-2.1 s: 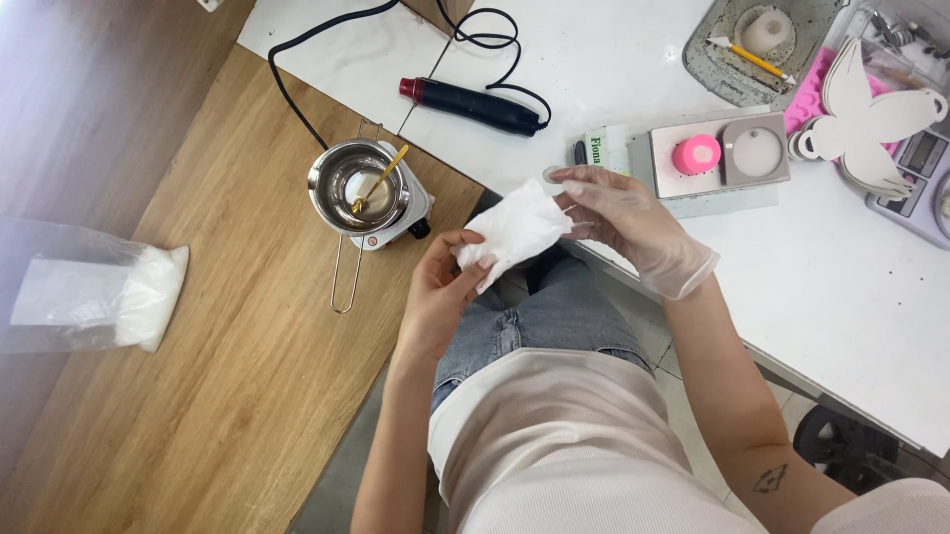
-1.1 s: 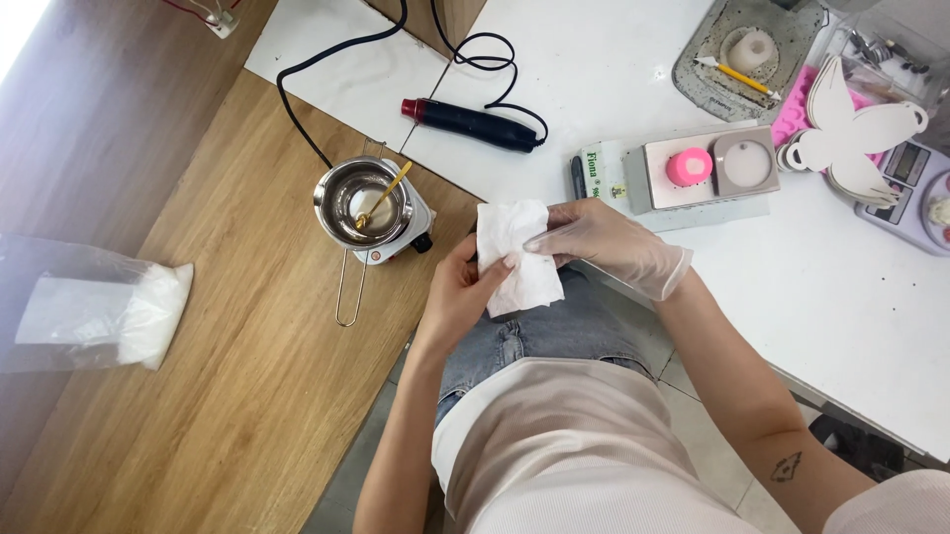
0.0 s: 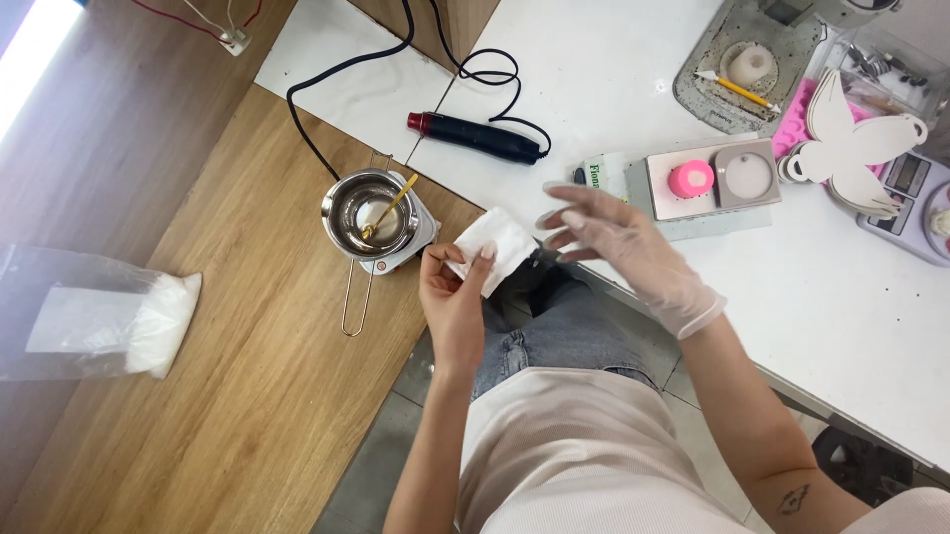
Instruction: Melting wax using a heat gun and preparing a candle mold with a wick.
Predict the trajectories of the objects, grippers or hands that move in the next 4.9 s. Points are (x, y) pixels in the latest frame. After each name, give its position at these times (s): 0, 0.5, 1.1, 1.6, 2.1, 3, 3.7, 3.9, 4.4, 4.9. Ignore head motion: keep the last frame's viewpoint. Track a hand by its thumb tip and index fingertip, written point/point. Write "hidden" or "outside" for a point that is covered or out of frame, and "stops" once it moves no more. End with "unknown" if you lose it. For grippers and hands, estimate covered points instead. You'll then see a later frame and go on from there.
white paper tissue: (496, 248) (525, 233) (498, 262) (482, 295) (393, 311) (340, 311) (375, 313) (389, 309) (409, 301) (411, 301)
left hand: (485, 252)/(464, 259) (521, 267)/(490, 257) (486, 271)/(484, 252) (431, 276)/(472, 285) (376, 314)/(371, 305) (313, 312)/(317, 297) (367, 309)/(361, 297) (382, 305)/(383, 304) (401, 298)/(409, 299) (404, 297)/(413, 299)
right hand: (571, 219)/(549, 193) (532, 218)/(529, 211) (512, 258)/(503, 246) (516, 268)/(490, 292) (410, 312)/(410, 288) (388, 310)/(394, 303) (389, 297)/(390, 292) (395, 286)/(388, 284) (413, 273)/(409, 273) (413, 266)/(410, 265)

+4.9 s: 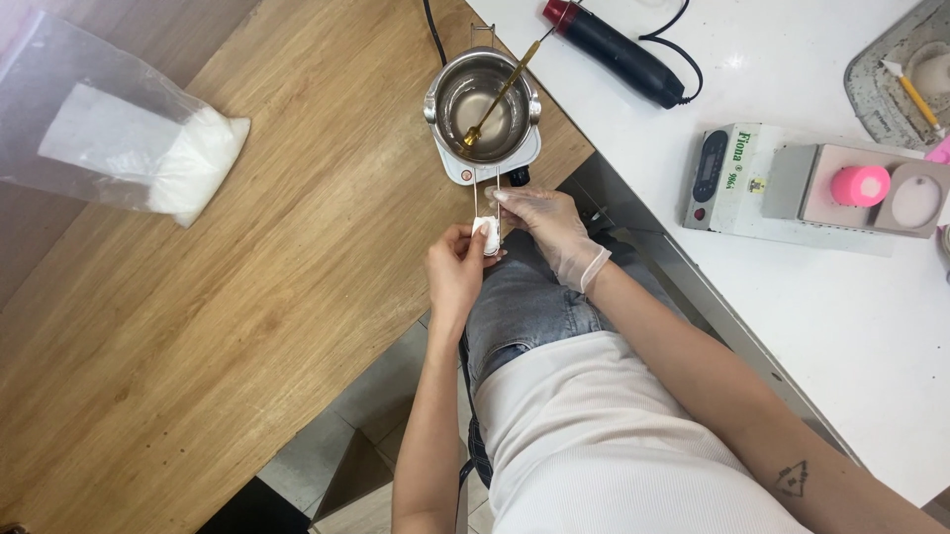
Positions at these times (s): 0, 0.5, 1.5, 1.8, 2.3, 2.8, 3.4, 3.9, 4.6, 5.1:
white paper tissue: (487, 234) (489, 233) (488, 231) (489, 232) (490, 231) (493, 229) (496, 228) (492, 230) (487, 232) (457, 236)
gold spoon: (502, 93) (502, 93) (502, 93) (502, 93) (502, 93) (502, 93) (502, 93) (502, 93) (491, 117) (493, 114)
left hand: (483, 228)/(488, 232) (487, 228)/(488, 233) (484, 225)/(490, 230) (485, 225)/(491, 231) (485, 225)/(490, 228) (488, 224)/(494, 227) (491, 224)/(496, 227) (487, 224)/(494, 227) (480, 228)/(487, 231) (451, 230)/(456, 234)
right hand: (503, 196)/(495, 194) (502, 194)/(495, 194) (509, 192)/(493, 191) (510, 188)/(497, 187) (514, 183)/(499, 183) (504, 184)/(493, 182) (498, 180)/(503, 176) (512, 161)/(516, 148) (498, 112)/(512, 99) (533, 69)/(534, 67)

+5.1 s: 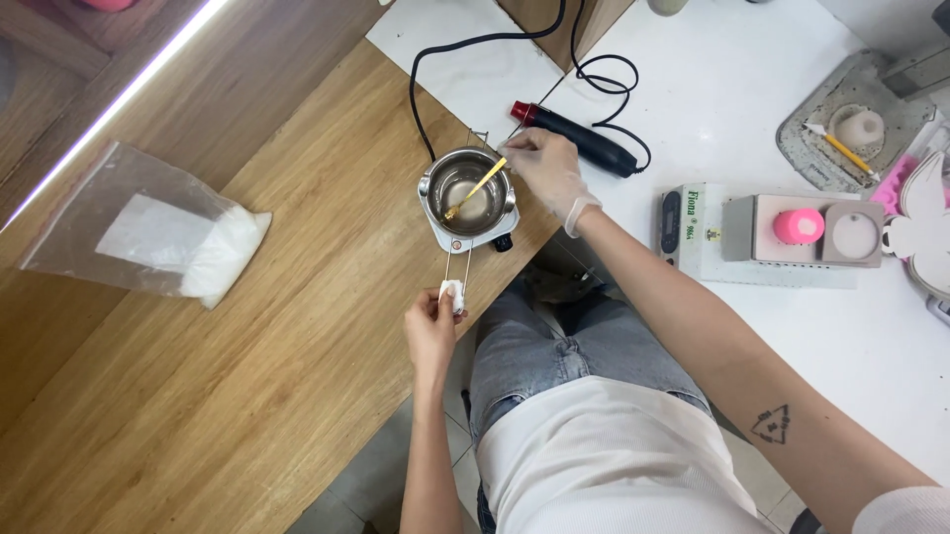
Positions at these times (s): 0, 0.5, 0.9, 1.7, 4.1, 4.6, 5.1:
white paper tissue: (453, 295) (449, 296) (444, 297) (433, 302) hidden (383, 283) (424, 272)
gold spoon: (477, 188) (481, 185) (497, 184) stops
round translucent white mold: (859, 129) (859, 129) (859, 129) (859, 129) (917, 134) (826, 239) (799, 221)
left hand: (447, 290)/(452, 294) (444, 290)/(449, 293) (439, 292)/(443, 294) (424, 300)/(430, 301) unknown
right hand: (505, 152)/(506, 149) (499, 154)/(491, 170) (508, 148)/(502, 165) (742, 204)/(755, 178) (902, 160)/outside (819, 259)/(861, 221) (778, 227)/(825, 193)

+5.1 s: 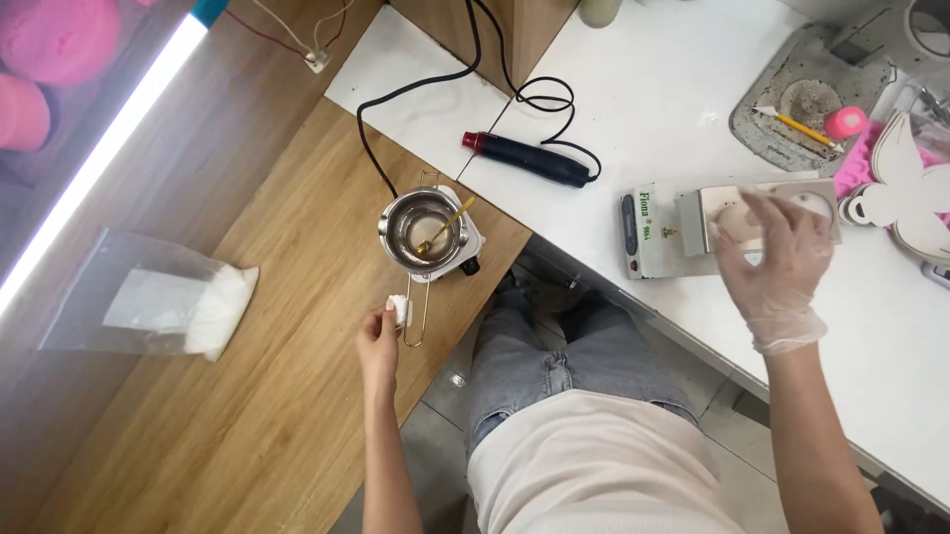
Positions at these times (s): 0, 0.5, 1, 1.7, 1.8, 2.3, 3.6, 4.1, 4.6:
white paper tissue: (396, 310) (363, 317) (368, 333) (373, 342) (389, 336) (509, 313) (705, 319) (727, 397) outside
black heat gun with red tip: (527, 159) (527, 159) (508, 143) (590, 75) (626, 69) (858, 66) (897, 181) (874, 180) (874, 190)
left hand: (387, 309)/(395, 308) (352, 317)/(361, 315) (354, 332)/(362, 330) (361, 341)/(366, 340) (378, 337)/(381, 335) (506, 307)/(507, 303) (710, 312)/(697, 305) unknown
right hand: (703, 233)/(738, 196) (565, 172)/(550, 177) (568, 129)/(557, 149) (678, 59)/(633, 57) (726, 3)/(671, 17) outside (905, 128)/(939, 135) (883, 128)/(916, 135) (898, 127)/(927, 137)

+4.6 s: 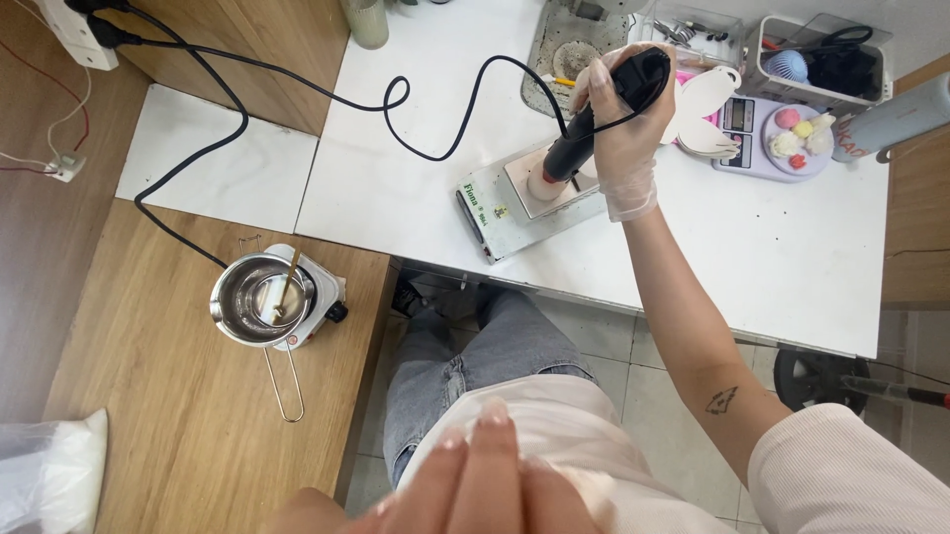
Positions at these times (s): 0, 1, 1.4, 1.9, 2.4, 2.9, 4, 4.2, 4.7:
white paper tissue: (588, 492) (474, 306) (456, 303) (251, 412) (253, 424) (259, 421) stops
black heat gun with red tip: (597, 123) (601, 124) (603, 122) (609, 119) (616, 116) stops
left hand: (531, 474)/(492, 460) (471, 297)/(455, 315) (452, 290)/(444, 305) (236, 415)/(249, 411) (234, 431)/(244, 425) (239, 427)/(251, 421) stops
right hand: (594, 66)/(618, 67) (597, 68)/(618, 68) (600, 69)/(621, 67) (613, 63)/(635, 63) (621, 63)/(642, 66) (618, 67)/(638, 72) (621, 70)/(643, 67) stops

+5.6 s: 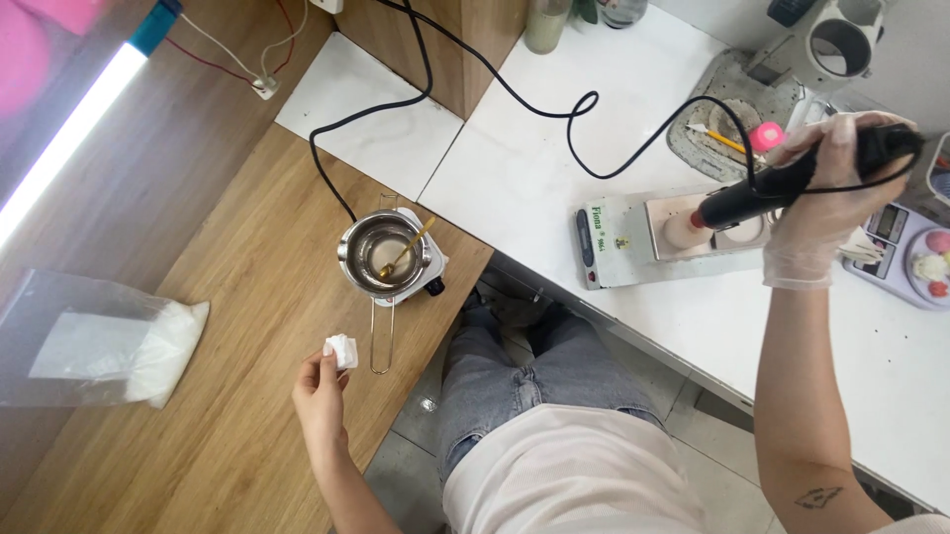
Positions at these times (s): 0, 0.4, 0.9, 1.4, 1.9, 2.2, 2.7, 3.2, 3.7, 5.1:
white paper tissue: (341, 352) (336, 346) (331, 345) (336, 338) (338, 338) (337, 337) (342, 338) stops
gold spoon: (408, 248) (408, 248) (408, 248) (408, 248) (408, 248) (408, 248) (408, 248) (389, 255) (405, 240) (405, 240)
black heat gun with red tip: (782, 184) (662, 27) (547, 120) (535, 134) (537, 134) (532, 135) (516, 119) stops
left hand: (327, 350)/(333, 349) (321, 346)/(329, 345) (315, 341)/(323, 344) (323, 334)/(331, 337) (325, 335)/(333, 339) (325, 331)/(332, 336) (327, 333)/(335, 337) stops
right hand: (834, 127)/(839, 137) (621, 61)/(635, 41) (513, 173)/(495, 160) (504, 176)/(495, 166) (527, 138)/(519, 108) (503, 133)/(504, 108) (484, 115)/(491, 111) (375, 228)/(368, 214) (400, 183)/(394, 174) (423, 140)/(437, 135)

